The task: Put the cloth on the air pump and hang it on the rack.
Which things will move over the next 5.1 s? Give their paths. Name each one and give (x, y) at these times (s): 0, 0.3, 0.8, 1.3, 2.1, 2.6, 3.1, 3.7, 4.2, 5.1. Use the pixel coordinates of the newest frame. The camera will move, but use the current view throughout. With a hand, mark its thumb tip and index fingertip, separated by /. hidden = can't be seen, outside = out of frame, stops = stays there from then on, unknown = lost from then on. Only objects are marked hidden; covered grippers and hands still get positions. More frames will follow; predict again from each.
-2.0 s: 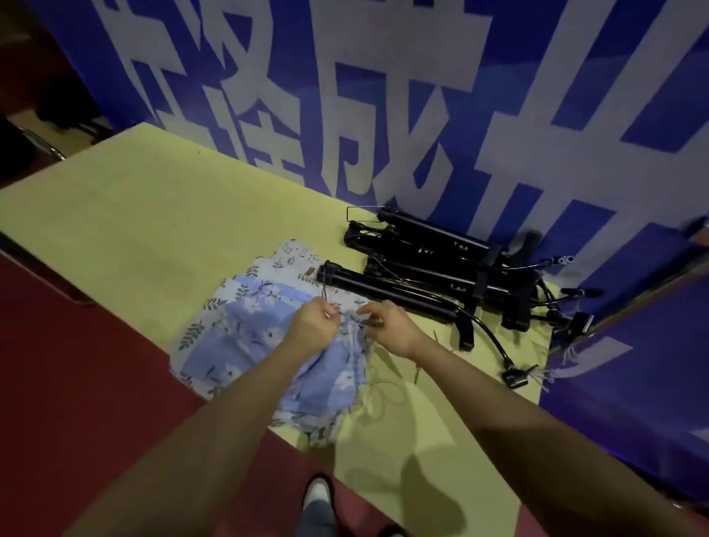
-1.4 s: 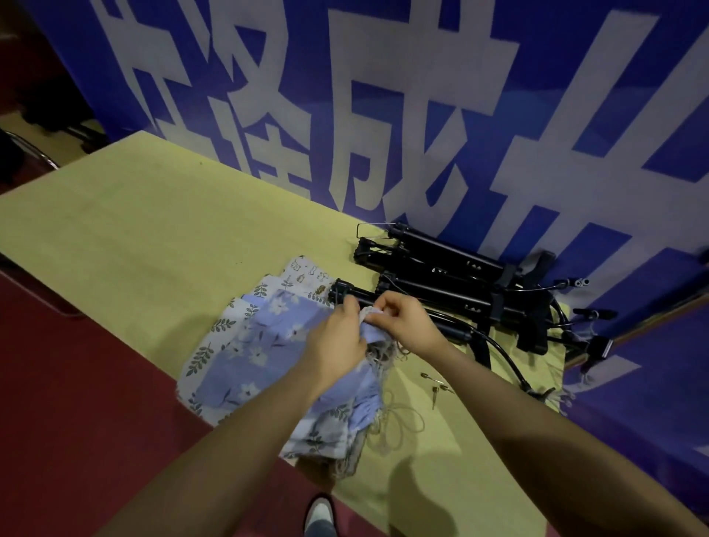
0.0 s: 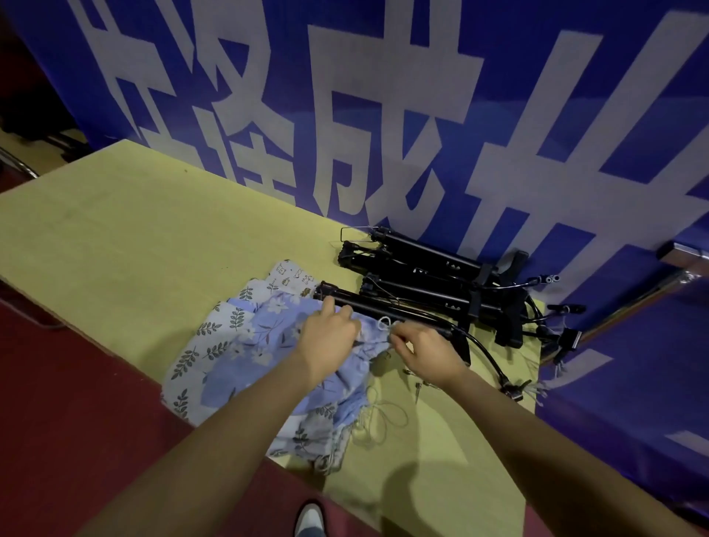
blue floral drawstring bag: (286, 352) (296, 354) (302, 358) (304, 354) (298, 348) (300, 350) (304, 347) (306, 340) (320, 356) (293, 347)
black air pump: (388, 310) (388, 310) (388, 310) (388, 310) (388, 310) (382, 298) (404, 284) (467, 305) (458, 326) (417, 330)
small metal inflation needle: hidden hidden (416, 376) (412, 359) hidden hidden hidden hidden hidden hidden
left hand: (333, 329)/(347, 322) (332, 347)/(345, 299) (353, 346)/(366, 309) (354, 348)/(370, 304) (342, 319)/(347, 308) (348, 322)/(352, 316) (352, 320)/(362, 307) (367, 319)/(362, 276) (354, 333)/(356, 273) (377, 343)/(385, 284)
right hand: (391, 335)/(392, 340) (398, 349)/(392, 333) (413, 389)/(428, 389) (413, 363)/(416, 367) (417, 306)/(412, 292) (400, 322)/(399, 301) (410, 313)/(423, 281) (463, 340)/(475, 305) (457, 347)/(457, 311) (433, 336)/(417, 308)

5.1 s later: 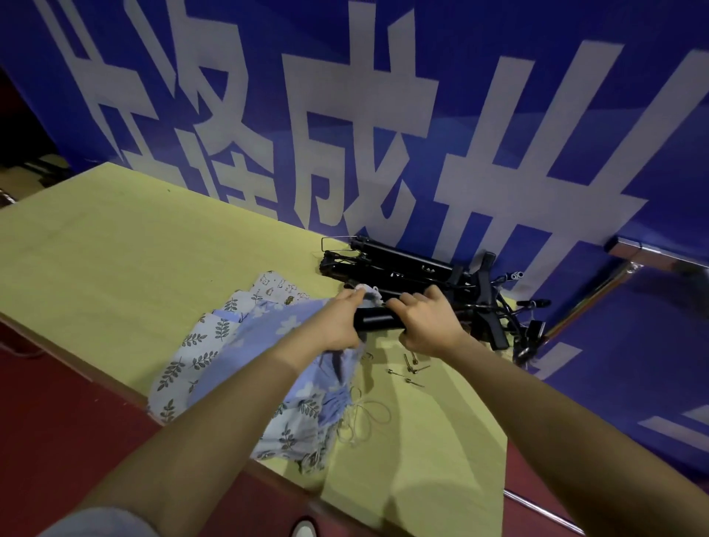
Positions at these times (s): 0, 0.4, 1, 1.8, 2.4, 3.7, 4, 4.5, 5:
blue floral drawstring bag: (277, 349) (286, 342) (323, 341) (336, 317) (317, 321) (358, 284) (462, 306) (673, 455) (647, 468)
black air pump: (388, 319) (376, 281) (350, 255) (346, 233) (348, 242) (414, 221) (569, 244) outside outside
left hand: (357, 340)/(362, 285) (362, 299)/(346, 287) (351, 280)/(337, 266) (357, 238)/(315, 177) (346, 247)/(351, 206) (431, 156)/(401, 184) (628, 145)/(554, 182) outside outside
right hand: (409, 331)/(394, 306) (388, 290)/(385, 271) (364, 296)/(369, 297) (381, 232)/(376, 237) (387, 192)/(380, 179) outside/(460, 40) outside outside outside

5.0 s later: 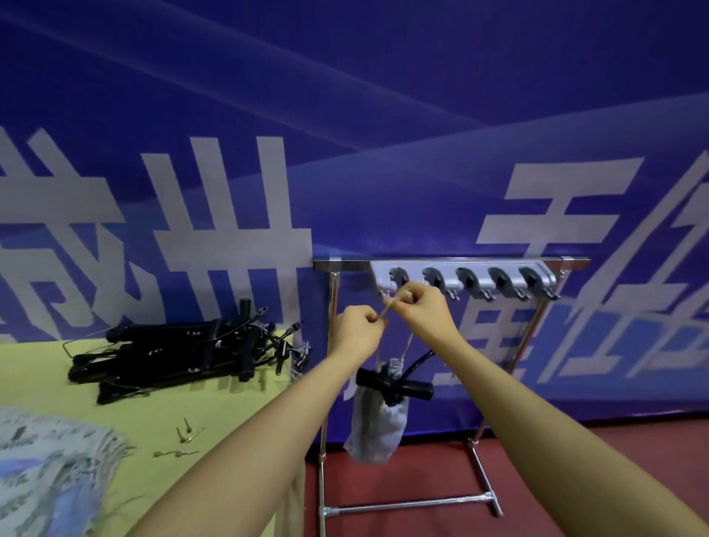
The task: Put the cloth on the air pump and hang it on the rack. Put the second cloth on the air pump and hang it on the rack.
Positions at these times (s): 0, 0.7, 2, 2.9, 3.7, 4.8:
blue floral drawstring bag: (377, 421) (368, 368) (351, 379) stops
black air pump: (388, 387) (380, 358) stops
white leaf-print drawstring bag: (33, 487) (33, 487) (33, 487) outside (38, 500) (50, 502)
small metal inflation needle: (186, 453) (186, 453) (186, 453) (186, 453) (186, 453) (136, 424)
left hand: (383, 318)/(379, 333) (377, 300)/(380, 305) (198, 386)/(210, 390) (52, 495)/(46, 494) (37, 431)/(74, 368) (53, 445)/(86, 385)
right hand: (388, 301)/(406, 308) (396, 293)/(392, 297) (239, 381)/(235, 392) (74, 461)/(66, 458) (101, 370)/(103, 369) (139, 427)/(141, 430)

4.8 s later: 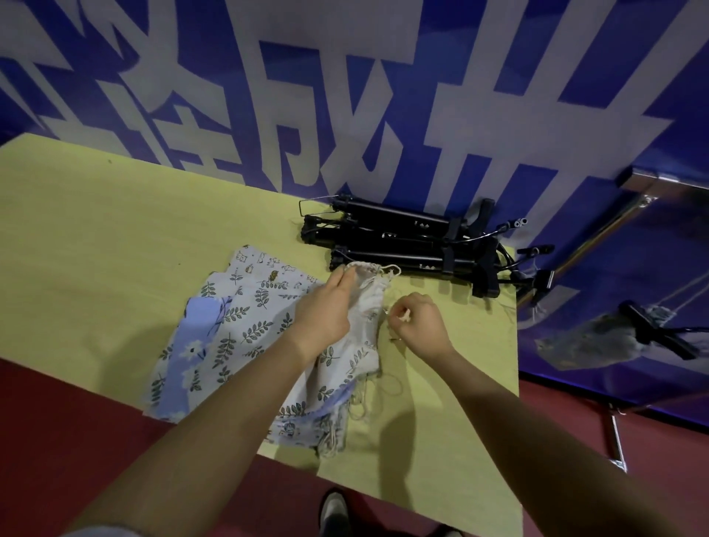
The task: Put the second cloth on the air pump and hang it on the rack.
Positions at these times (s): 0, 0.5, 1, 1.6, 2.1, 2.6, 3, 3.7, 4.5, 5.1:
white leaf-print drawstring bag: (316, 354) (287, 352) (311, 340) (341, 298) (338, 298) (325, 328) (322, 357) (308, 382) (287, 373) (277, 378)
black air pump: (393, 233) (393, 233) (393, 233) (394, 228) (385, 221) (406, 222) (426, 281) (388, 278) (354, 219) (336, 228)
small metal inflation needle: (390, 313) (341, 302) hidden hidden hidden hidden hidden hidden hidden hidden
left hand: (329, 311)/(352, 260) (314, 289)/(326, 233) (333, 278)/(341, 229) (344, 260)/(348, 233) (330, 259)/(340, 232) (349, 266)/(345, 226) (357, 286)/(336, 228) (386, 301)/(380, 256) (351, 258)/(340, 233) (348, 251)/(326, 224)
right hand: (391, 316)/(392, 319) (347, 302)/(345, 293) (366, 280)/(364, 273) (393, 245)/(390, 223) (384, 237)/(388, 217) (413, 248)/(423, 216) (439, 305)/(441, 264) (405, 280)/(399, 269) (366, 265)/(372, 249) (392, 228)/(378, 225)

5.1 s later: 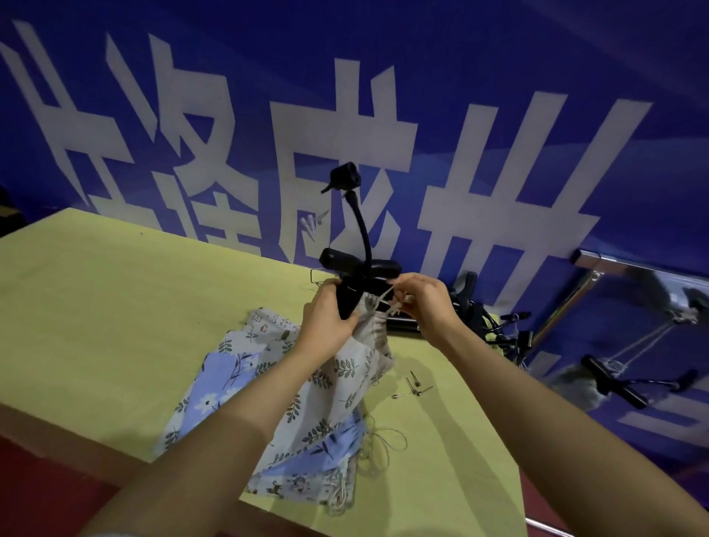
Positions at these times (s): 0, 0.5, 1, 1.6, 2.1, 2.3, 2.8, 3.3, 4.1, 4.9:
white leaf-print drawstring bag: (327, 387) (314, 379) (308, 374) (368, 294) (449, 298) (443, 309) (450, 340) (475, 345) (634, 447) (624, 421)
black air pump: (352, 288) (337, 270) (341, 263) (369, 221) (382, 266) (376, 251) (433, 303) (493, 302) (674, 429) (664, 408)
left hand: (363, 306)/(344, 285) (348, 281)/(307, 253) (341, 270)/(347, 244) (353, 214)/(369, 209) (456, 238)/(419, 195) (476, 191)/(459, 193) (497, 228)/(485, 241) (534, 262)/(509, 266) outside outside
right hand: (398, 288)/(388, 285) (363, 252)/(361, 265) (365, 252)/(353, 254) (408, 106)/(409, 128) (426, 105)/(431, 124) (452, 121)/(456, 140) (513, 131)/(516, 150) (644, 107)/(646, 124) outside outside

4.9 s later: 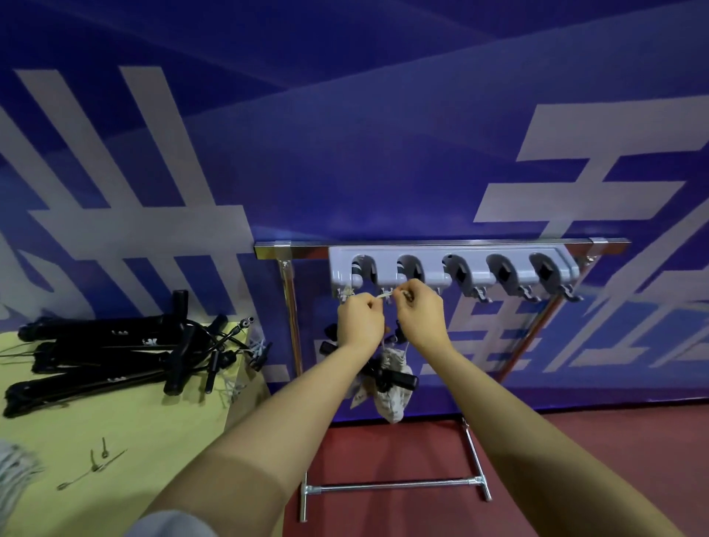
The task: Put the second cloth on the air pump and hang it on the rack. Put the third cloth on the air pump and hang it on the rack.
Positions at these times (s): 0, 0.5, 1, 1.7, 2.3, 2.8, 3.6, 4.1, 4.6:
white leaf-print drawstring bag: (390, 387) (373, 401) stops
small metal inflation needle: (71, 482) (71, 482) (71, 482) (71, 482) (71, 482) hidden hidden (72, 450) outside
left hand: (376, 299)/(379, 321) (366, 333)/(375, 332) (248, 369)/(258, 374) outside outside outside outside outside outside
right hand: (399, 289)/(396, 298) (400, 328)/(397, 336) (283, 369)/(278, 375) outside outside outside (65, 460)/(66, 452) (71, 444)/(85, 439) outside

